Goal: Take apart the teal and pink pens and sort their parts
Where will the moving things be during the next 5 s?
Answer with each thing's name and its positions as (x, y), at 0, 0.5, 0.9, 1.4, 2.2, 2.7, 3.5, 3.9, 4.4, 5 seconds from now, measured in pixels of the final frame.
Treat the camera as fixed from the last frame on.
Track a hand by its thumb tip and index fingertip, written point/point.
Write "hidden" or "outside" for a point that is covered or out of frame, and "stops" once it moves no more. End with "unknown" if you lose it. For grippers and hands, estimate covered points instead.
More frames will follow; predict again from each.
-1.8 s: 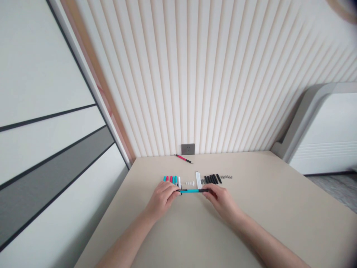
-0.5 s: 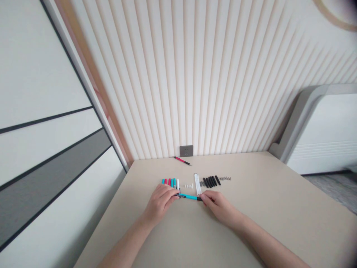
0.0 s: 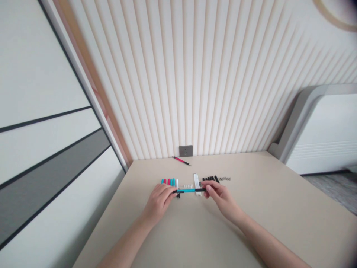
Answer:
black pen grip: (200, 190) (199, 187) (198, 189) (195, 191) (191, 198) stops
small metal pen tip: hidden (205, 187) (204, 190) (201, 193) (197, 199) (197, 198) (210, 179) (233, 177) stops
left hand: (175, 195)/(178, 190) (174, 194)/(177, 190) (174, 193)/(177, 189) (177, 193)/(178, 186) (186, 200)/(189, 198) (186, 200)/(188, 198) (185, 197)/(186, 196) (183, 197)/(186, 196) (183, 197)/(185, 195) (185, 199)/(187, 197)
right hand: (207, 186)/(201, 185) (205, 188)/(202, 189) (205, 191)/(202, 189) (202, 192)/(200, 193) (199, 194)/(197, 203) (198, 199)/(195, 199) (212, 183)/(210, 183) (236, 178)/(231, 175) (235, 179)/(230, 173) (195, 199)/(193, 198)

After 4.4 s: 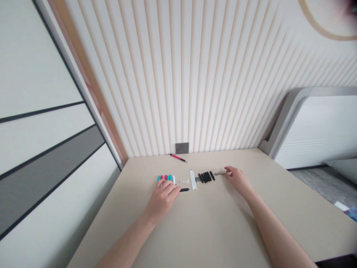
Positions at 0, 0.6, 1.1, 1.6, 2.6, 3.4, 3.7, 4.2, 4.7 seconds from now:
black pen grip: (184, 190) (185, 192) (189, 188) (196, 181) (212, 173) stops
right hand: (228, 174)/(224, 169) (191, 193)/(188, 193) (195, 187)/(192, 186) (201, 181)/(197, 178) (213, 173)/(210, 170) (215, 179)/(210, 175) stops

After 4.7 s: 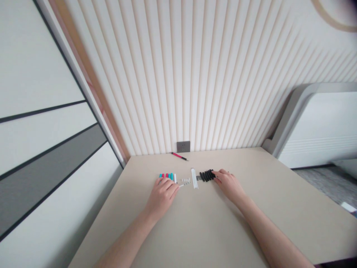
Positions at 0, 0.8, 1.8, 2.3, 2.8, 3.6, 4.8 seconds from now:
right hand: (217, 178)/(212, 173) (216, 178)/(212, 172) (206, 180)/(202, 177) (207, 179)/(204, 176) (205, 179)/(201, 174) (200, 181)/(197, 180) (201, 177)/(200, 179)

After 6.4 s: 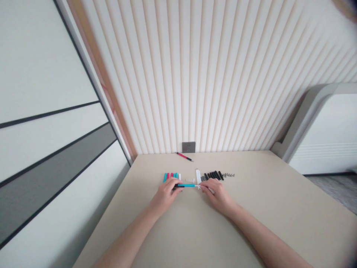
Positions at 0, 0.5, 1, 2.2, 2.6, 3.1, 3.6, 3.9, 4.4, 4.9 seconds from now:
teal pen barrel: (186, 185) (187, 186) (188, 184) (182, 177) (182, 177) (183, 178) (183, 178) (184, 179) (189, 189) (189, 191)
white ink refill: (197, 185) (198, 186) (200, 183) (207, 191) (196, 182) (194, 181) (195, 178) stops
left hand: (181, 189)/(182, 185) (181, 187)/(178, 186) (179, 187)/(181, 182) (175, 181)/(176, 178) (176, 181)/(177, 179) (176, 182)/(178, 179) (177, 182)/(178, 180) (178, 183)/(179, 181) (182, 191)/(184, 188) (182, 189)/(182, 187)
right hand: (202, 187)/(199, 189) (203, 188)/(199, 188) (205, 184)/(202, 183) (205, 179)/(204, 173) (200, 178)/(197, 176) (199, 189)/(198, 192) (198, 189)/(196, 190) (197, 188)/(197, 190) (198, 192)/(194, 192) (197, 196)/(193, 197)

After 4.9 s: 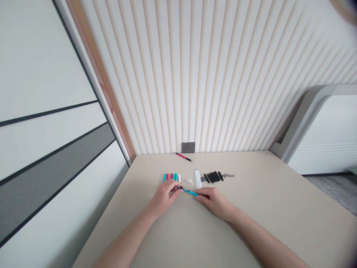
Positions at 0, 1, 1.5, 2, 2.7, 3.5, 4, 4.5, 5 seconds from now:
teal pen barrel: (189, 191) (183, 183) (182, 180) (182, 180) (181, 179) (156, 170) (151, 177) (156, 182) (159, 183)
left hand: (181, 190)/(182, 188) (178, 186)/(178, 183) (177, 184)/(177, 181) (177, 184)/(177, 181) (176, 183)/(176, 180) (153, 174)/(154, 172) (149, 181)/(151, 178) (154, 192)/(157, 189) (157, 193)/(162, 186)
right hand: (196, 197)/(193, 198) (203, 186)/(200, 187) (200, 186)/(197, 187) (199, 186)/(196, 187) (195, 194)/(189, 191) (202, 190)/(194, 188) (203, 183)/(200, 184) (196, 177)/(192, 173) (194, 179)/(190, 176)

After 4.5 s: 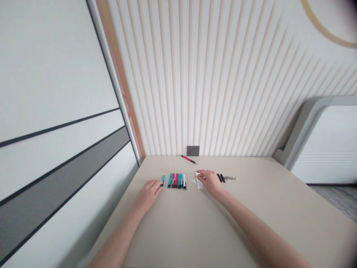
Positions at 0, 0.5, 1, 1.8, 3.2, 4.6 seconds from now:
pink pen: (189, 159) (189, 159) (189, 159) (189, 160) (194, 185) (196, 185)
left hand: (162, 187)/(164, 185) (164, 188)/(168, 183) (164, 188)/(169, 184) (165, 187)/(169, 184) (180, 185)/(182, 184) (181, 186)/(183, 183)
right hand: (199, 176)/(196, 173) (197, 179)/(194, 176) (198, 179)/(195, 177) (198, 164)/(197, 165) (209, 189)/(204, 187) (209, 185)/(212, 198)

